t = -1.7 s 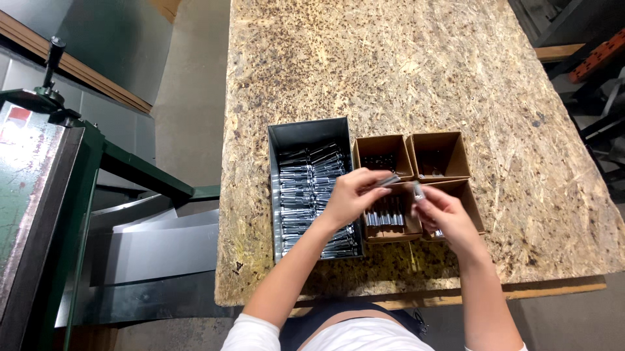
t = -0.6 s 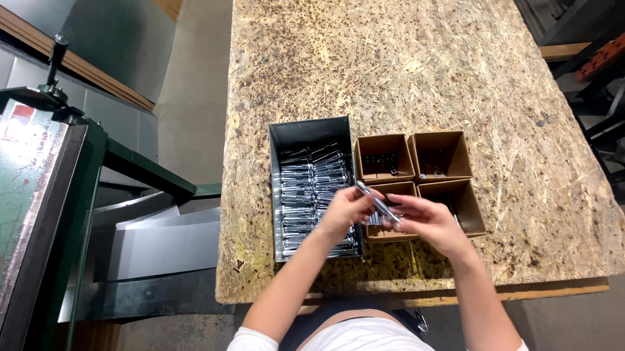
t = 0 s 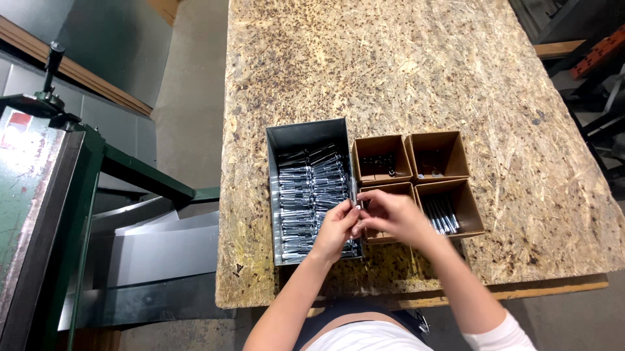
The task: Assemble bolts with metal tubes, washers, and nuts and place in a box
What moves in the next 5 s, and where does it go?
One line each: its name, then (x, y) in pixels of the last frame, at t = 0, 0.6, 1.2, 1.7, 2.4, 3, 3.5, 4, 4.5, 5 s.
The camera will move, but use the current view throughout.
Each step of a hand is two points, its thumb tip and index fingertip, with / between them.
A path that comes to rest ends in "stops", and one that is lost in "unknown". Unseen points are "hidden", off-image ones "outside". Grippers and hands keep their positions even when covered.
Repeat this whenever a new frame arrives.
shiny metal tube: (353, 195) (341, 201) (336, 194) (358, 198) (351, 198) (333, 194) (323, 195) (325, 194) (326, 197) (325, 199)
steel bolt: (355, 207) (336, 209) (333, 206) (351, 206) (344, 206) (327, 202) (318, 203) stops
flat metal washer: hidden hidden hidden (395, 174) (358, 187) (341, 183) (330, 185) (333, 182) (335, 185) (335, 188)
left hand: (358, 209)/(367, 208) (334, 209)/(336, 202) (331, 207)/(331, 199) (350, 209)/(350, 201) (346, 210)/(352, 197) (329, 206)/(333, 195) (319, 208)/(322, 196) (320, 206)/(325, 194) stops
right hand: (361, 226)/(359, 202) (421, 178)/(422, 171) (427, 153)/(429, 150) (405, 175)/(397, 165) (358, 206)/(353, 179) (371, 160)/(369, 153) (380, 168)/(379, 169) (380, 171)/(383, 175) (381, 183)/(382, 180) (379, 174)/(378, 170)

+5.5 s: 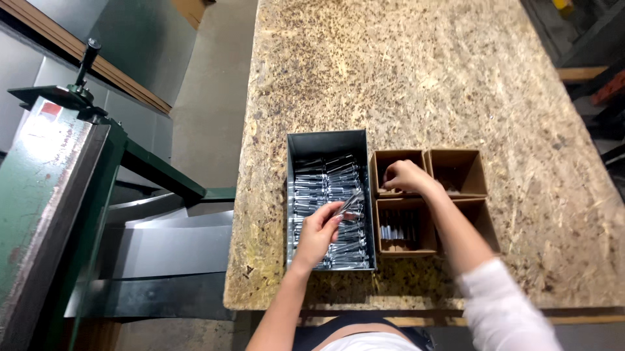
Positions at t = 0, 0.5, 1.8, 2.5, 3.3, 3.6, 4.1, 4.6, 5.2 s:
shiny metal tube: (346, 206) (364, 207) (370, 210) (375, 214) (378, 213) (377, 212) (375, 213) (371, 211) (354, 214)
steel bolt: (340, 212) (354, 212) (360, 217) (364, 221) (367, 220) (367, 219) (367, 218) (362, 217) hidden
flat metal washer: (356, 196) (380, 200) (386, 200) (389, 205) (394, 204) (393, 203) hidden hidden hidden
small hex nut: (382, 187) (386, 199) (389, 199) (393, 203) (396, 202) (395, 202) (391, 202) (385, 202) hidden
left hand: (338, 219)/(345, 207) (353, 217)/(361, 205) (357, 220)/(368, 214) (359, 223)/(372, 218) (362, 219)/(376, 218) (362, 217)/(374, 216) (362, 217)/(375, 217) (362, 219)/(369, 222) (354, 218)/(356, 210)
right hand: (384, 189)/(388, 187) (387, 206)/(385, 197) (392, 196)/(387, 192) (390, 195)/(393, 204) (393, 190)/(402, 211) (393, 189)/(400, 212) (389, 189)/(403, 212) (385, 194)/(395, 212) (355, 206)/(369, 220)

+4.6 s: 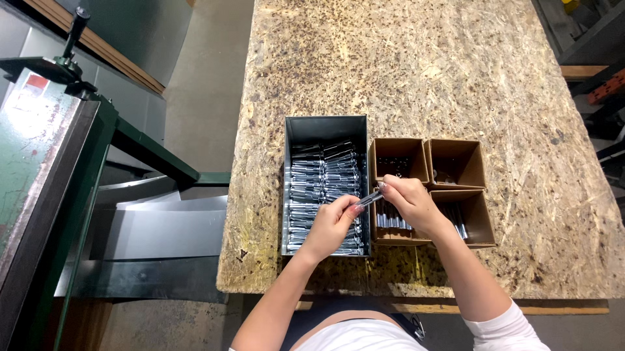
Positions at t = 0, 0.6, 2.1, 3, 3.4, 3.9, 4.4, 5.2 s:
shiny metal tube: (368, 200) (351, 202) hidden (337, 177) (348, 202) hidden hidden hidden
left hand: (359, 207)/(366, 210) (351, 207)/(353, 199) (312, 201)/(314, 199) (338, 183)/(339, 177) (347, 208)/(348, 205) (344, 207)/(344, 202) (347, 207)/(347, 199) (361, 218)/(361, 216)
right hand: (383, 183)/(392, 201) (353, 194)/(365, 208) (397, 210)/(403, 225) (416, 211)/(418, 231) (414, 209)/(416, 230) (438, 201)/(437, 219) (440, 217)/(447, 216) (436, 217)/(441, 219)

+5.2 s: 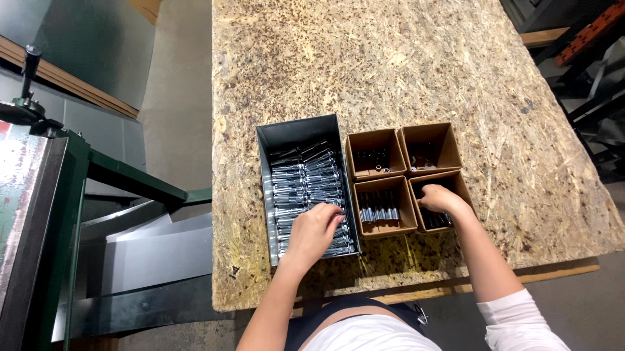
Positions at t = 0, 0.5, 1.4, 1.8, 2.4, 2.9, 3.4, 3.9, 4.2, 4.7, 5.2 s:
steel bolt: hidden hidden (433, 184) (450, 186) (436, 182) (403, 200) (389, 204) (375, 201) (355, 206) (322, 203) (327, 208)
shiny metal tube: hidden hidden hidden hidden (391, 183) (365, 185) (362, 178) (360, 181) (353, 193) (326, 190) (342, 202)
left hand: (341, 217)/(341, 215) (339, 212)/(342, 214) (358, 210)/(361, 210) (378, 206)/(377, 208) (390, 188)/(391, 180) (378, 194)/(378, 178) (379, 192)/(379, 182) (375, 189)/(381, 190) (363, 207)/(365, 203) (328, 210)/(322, 196) (332, 213)/(331, 202)
right hand: (419, 202)/(425, 203) (419, 207)/(425, 204) (433, 197)/(432, 193) (455, 187)/(445, 180) (437, 203)/(437, 183) (414, 212)/(405, 197) (396, 218)/(387, 198) (382, 209)/(388, 179) (410, 153)/(408, 149) (415, 165)/(417, 160) (414, 146)/(414, 140)

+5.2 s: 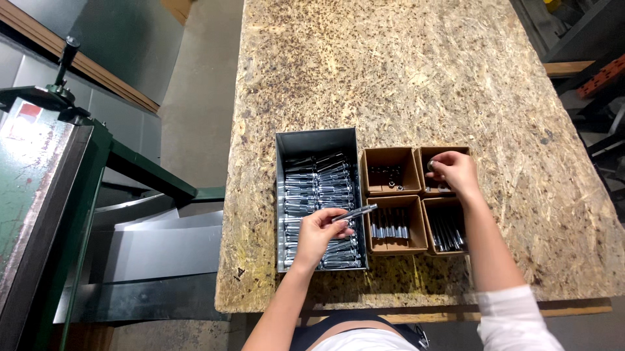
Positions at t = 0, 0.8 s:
steel bolt: (341, 217) (354, 212)
shiny metal tube: (356, 213) (364, 202)
flat metal washer: (432, 165) (377, 189)
left hand: (346, 223)/(346, 212) (350, 212)/(359, 211)
right hand: (433, 164)/(433, 159) (379, 196)/(375, 178)

